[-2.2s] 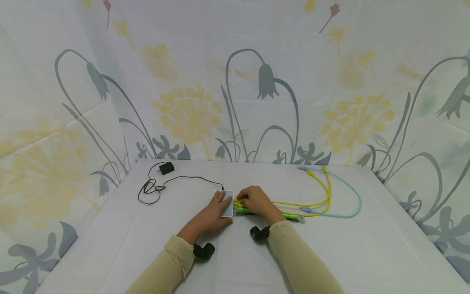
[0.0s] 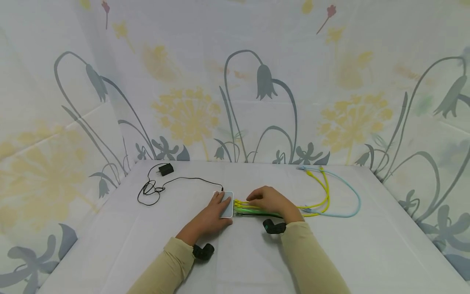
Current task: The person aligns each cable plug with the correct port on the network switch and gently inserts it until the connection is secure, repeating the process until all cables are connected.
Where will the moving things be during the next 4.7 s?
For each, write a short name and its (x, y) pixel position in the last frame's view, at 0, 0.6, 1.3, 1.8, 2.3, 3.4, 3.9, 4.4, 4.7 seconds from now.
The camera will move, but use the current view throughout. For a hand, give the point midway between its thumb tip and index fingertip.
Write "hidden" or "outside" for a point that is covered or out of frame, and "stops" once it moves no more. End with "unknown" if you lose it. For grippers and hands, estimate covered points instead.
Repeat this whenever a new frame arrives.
yellow ethernet cable: (303, 207) (265, 203) (281, 201) (286, 201) (291, 200) (295, 206) stops
right hand: (250, 201) (272, 202) (286, 202) (292, 201) (297, 199) (303, 204) (304, 206) (307, 209) (307, 210)

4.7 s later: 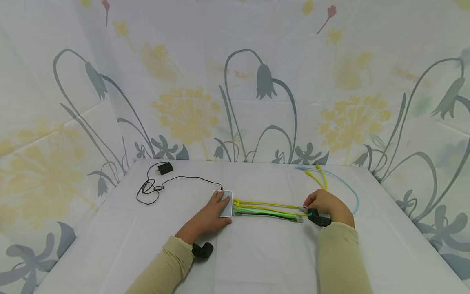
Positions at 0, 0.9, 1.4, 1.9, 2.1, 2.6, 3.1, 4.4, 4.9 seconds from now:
light blue ethernet cable: (357, 199) (355, 198) (352, 196) (345, 194) (344, 193) (341, 190) (334, 185) (317, 183) (310, 180)
right hand: (306, 209) (301, 198) (298, 194) (295, 192) (293, 193) (290, 195) (284, 196) (270, 194) (265, 195)

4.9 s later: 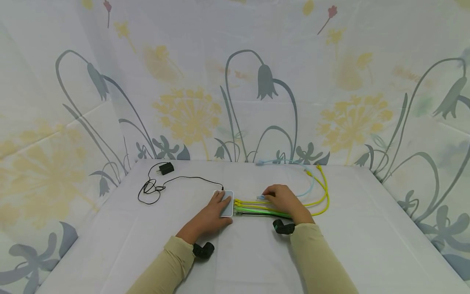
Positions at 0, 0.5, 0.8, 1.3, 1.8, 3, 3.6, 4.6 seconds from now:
light blue ethernet cable: (311, 180) (304, 180) (303, 181) (301, 180) (298, 180) (295, 178) (292, 177) (288, 176)
right hand: (266, 195) (260, 196) (258, 197) (254, 196) (252, 196) (248, 196) (246, 196) (243, 196)

